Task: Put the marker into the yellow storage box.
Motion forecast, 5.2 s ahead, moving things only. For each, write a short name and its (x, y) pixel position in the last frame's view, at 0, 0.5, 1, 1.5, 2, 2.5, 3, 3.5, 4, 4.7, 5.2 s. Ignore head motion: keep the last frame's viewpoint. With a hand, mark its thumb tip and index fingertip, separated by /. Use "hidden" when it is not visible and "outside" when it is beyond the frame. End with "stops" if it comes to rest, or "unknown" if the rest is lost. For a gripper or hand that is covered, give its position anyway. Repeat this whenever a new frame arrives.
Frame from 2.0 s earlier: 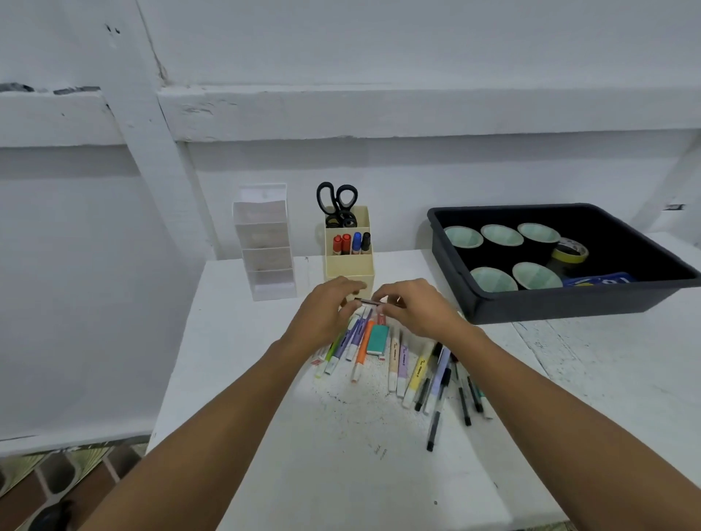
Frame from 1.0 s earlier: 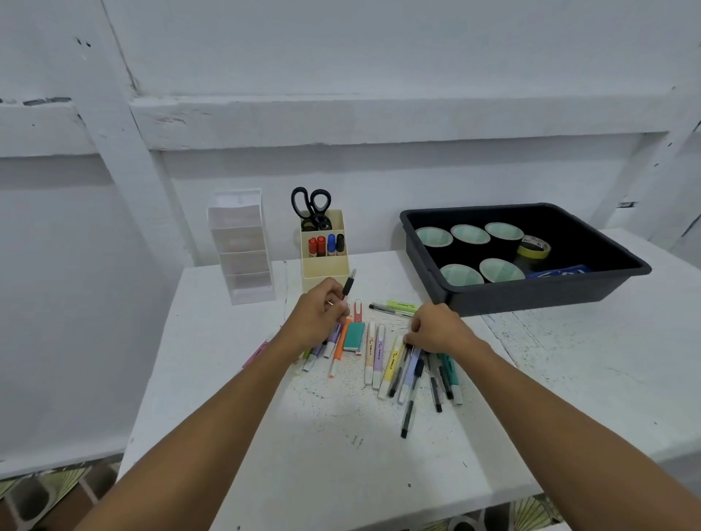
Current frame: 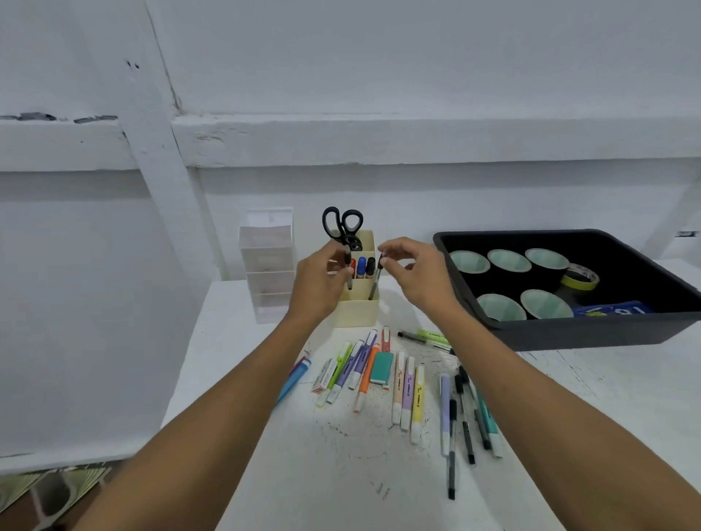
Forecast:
black pen: (349, 272) (372, 292) (376, 293) (376, 293) (376, 293) (376, 293) hidden hidden hidden hidden hidden
black pen: (376, 277) (381, 290) (381, 290) (381, 290) (381, 290) (381, 290) hidden hidden hidden hidden hidden
black pen: (425, 342) (425, 342) (415, 337) (399, 331) (370, 310) (333, 284) (347, 280) (362, 291) hidden hidden hidden
black pen: (464, 419) (464, 419) (464, 419) (464, 419) (465, 425) (396, 289) (369, 286) (368, 292) hidden hidden hidden
black pen: (475, 411) (475, 411) (475, 411) (475, 411) (475, 411) (475, 411) (475, 411) (475, 411) (481, 433) (415, 341) (346, 329)
black pen: (452, 449) (452, 449) (452, 449) (452, 449) (452, 449) (452, 449) (452, 449) (452, 449) (452, 449) (452, 449) (449, 402)
left hand: (353, 267)/(351, 256) (369, 300)/(374, 292) (373, 311)/(372, 292) (381, 333)/(382, 326) (366, 324)/(367, 315) (336, 284)/(336, 272) (351, 290)/(349, 277) (357, 300)/(358, 284) (376, 329)/(370, 320) (404, 349)/(405, 346) (340, 316)/(347, 318)
right hand: (384, 259)/(380, 251) (425, 298)/(411, 292) (448, 344)/(434, 342) (424, 327)/(426, 324) (468, 364)/(456, 355) (401, 252)/(396, 246) (368, 284)/(367, 275) (440, 314)/(424, 312) (456, 384)/(453, 377) (453, 369)/(454, 365) (438, 348)/(443, 356)

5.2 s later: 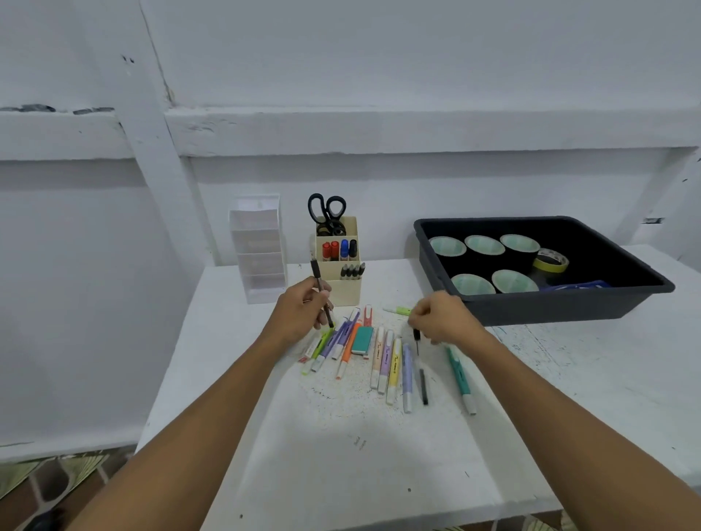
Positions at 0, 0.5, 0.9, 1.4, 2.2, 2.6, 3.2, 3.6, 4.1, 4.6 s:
black pen: (322, 293) (293, 254) (309, 253) (320, 263) hidden hidden hidden hidden hidden hidden
black pen: (421, 367) (336, 248) (338, 262) (339, 274) hidden hidden hidden hidden hidden hidden
left hand: (322, 291)/(329, 293) (305, 258)/(302, 256) (322, 264)/(319, 260) (325, 278)/(325, 267) (336, 279)/(341, 263) (328, 276)/(332, 254) (333, 278)/(330, 265) (326, 274)/(328, 262) (326, 270)/(331, 252) (329, 278)/(337, 261)
right hand: (412, 319)/(417, 327) (345, 219)/(343, 215) (341, 254)/(330, 246) (371, 262)/(360, 250) (369, 276)/(355, 258) (364, 267)/(346, 256) (350, 283)/(344, 265) (352, 279)/(343, 265) (354, 276)/(346, 263) (359, 275)/(347, 263)

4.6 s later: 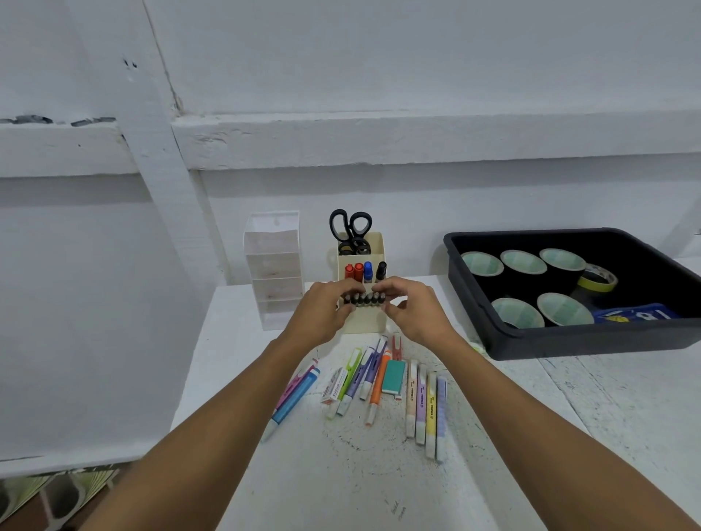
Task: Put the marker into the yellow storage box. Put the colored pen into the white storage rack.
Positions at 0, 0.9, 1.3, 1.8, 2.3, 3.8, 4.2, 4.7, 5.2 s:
yellow highlighter: (432, 414) (432, 414) (432, 414) (432, 414) (432, 414) (432, 414) (419, 402) (314, 315) (259, 241)
light green highlighter: (478, 347) (478, 347) (478, 347) (478, 347) (478, 347) (442, 369) (446, 366) (361, 287) (289, 245)
left hand: (355, 306)/(363, 286) (351, 308)/(359, 284) (343, 333)/(337, 321) (358, 390)/(343, 359) (346, 388)/(326, 361) (426, 413)/(406, 366) (424, 396)/(420, 336) (320, 303)/(324, 283) (270, 247)/(270, 234)
right hand: (388, 303)/(375, 290) (393, 304)/(377, 286) (419, 337)/(407, 324) (438, 383)/(428, 366) (434, 366)/(416, 349) (448, 376)/(448, 355) (445, 371)/(449, 354) (375, 280)/(373, 255) (291, 251)/(286, 234)

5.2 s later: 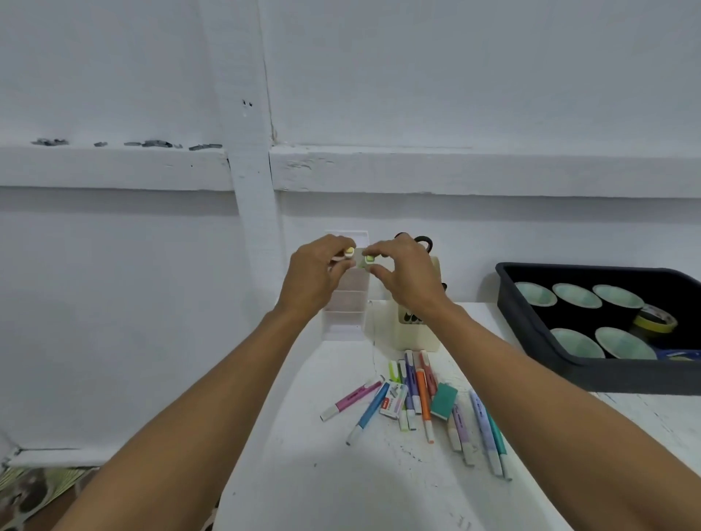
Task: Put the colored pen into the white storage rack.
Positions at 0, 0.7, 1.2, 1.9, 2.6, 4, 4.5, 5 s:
lilac highlighter: (462, 434) (462, 434) (462, 434) (461, 416) (452, 356) (333, 249) (337, 265) (338, 264)
pale blue highlighter: (485, 432) (485, 432) (485, 432) (486, 428) (499, 371) (349, 262) stops
left hand: (351, 261)/(352, 249) (341, 274)/(362, 253) (370, 331)/(374, 320) (465, 412)/(448, 379) (452, 368)/(448, 375) (339, 256)/(333, 248) (332, 266)/(344, 255) (324, 287)/(332, 260)
right hand: (367, 266)/(363, 250) (390, 277)/(359, 251) (445, 353)/(435, 346) (466, 411)/(476, 393) (488, 372)/(488, 363) (349, 266)/(346, 256) (373, 277)/(340, 252) (380, 286)/(364, 244)

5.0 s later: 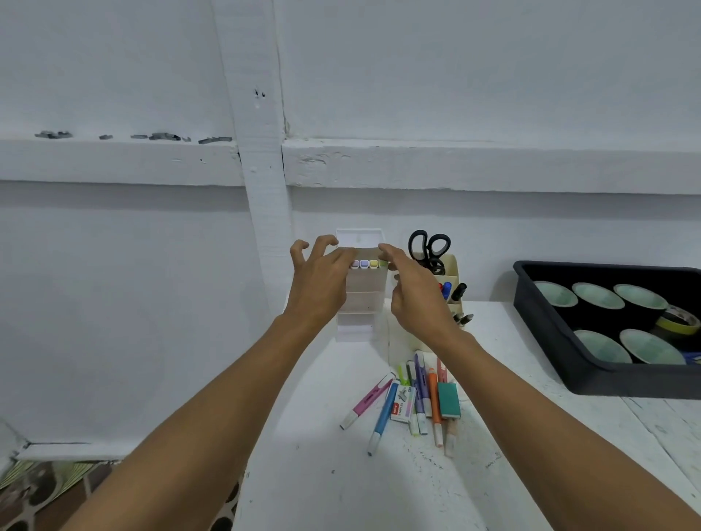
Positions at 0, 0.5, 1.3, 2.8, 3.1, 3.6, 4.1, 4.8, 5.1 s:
peach highlighter: (451, 436) (451, 436) (475, 399) (346, 263) stops
purple marker: (418, 400) (418, 400) (418, 400) (418, 400) (418, 400) (418, 400) (418, 400) (418, 396) (403, 352)
purple marker: (423, 382) (423, 382) (423, 382) (423, 382) (423, 382) (423, 382) (423, 379) (448, 363) (436, 366)
pink marker: (367, 401) (367, 401) (389, 385) (381, 407) stops
left hand: (339, 287)/(349, 259) (398, 369)/(394, 350) (396, 380)/(394, 373) (344, 268)/(346, 257) (336, 272)/(342, 260) (379, 377)/(379, 363) (415, 374)/(409, 350) (425, 370)/(414, 356) (401, 337)/(396, 321)
right hand: (399, 287)/(383, 243) (426, 391)/(421, 378) (476, 419)/(472, 380) (391, 297)/(395, 270) (385, 303)/(376, 275) (421, 357)/(406, 349) (416, 376)/(425, 363) (443, 376)/(445, 347) (432, 344)/(425, 318)

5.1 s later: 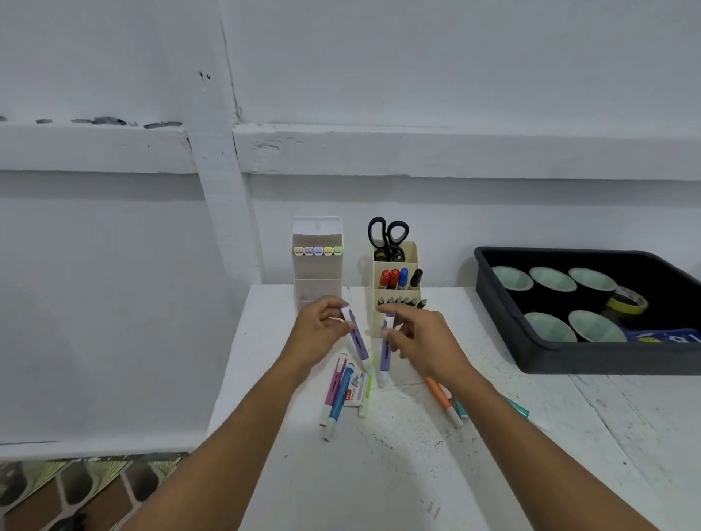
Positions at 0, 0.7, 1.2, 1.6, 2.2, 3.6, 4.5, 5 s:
purple marker: (356, 337) (317, 267) (325, 276) stops
purple marker: (386, 350) (338, 275) stops
pink marker: (333, 389) (333, 389) (333, 389) (333, 389) (333, 389) (347, 388) (331, 368) (299, 333)
coral marker: hidden hidden hidden hidden hidden (412, 378) (392, 362) (369, 342)
orange marker: (442, 401) (442, 401) (442, 401) (442, 401) hidden (411, 392) (413, 404) (415, 411)
left hand: (354, 323)/(350, 307) (316, 271)/(320, 258) (321, 279)/(324, 269) (317, 288)/(323, 269) (313, 307)/(318, 282) (359, 382)/(352, 365) (330, 364)/(323, 341) (303, 325)/(311, 320)
right hand: (384, 329)/(378, 304) (339, 278)/(333, 273) (358, 287)/(332, 274) (355, 280)/(347, 246) (369, 292)/(356, 264) (405, 396)/(417, 365) (398, 361)/(400, 346) (368, 347)/(362, 330)

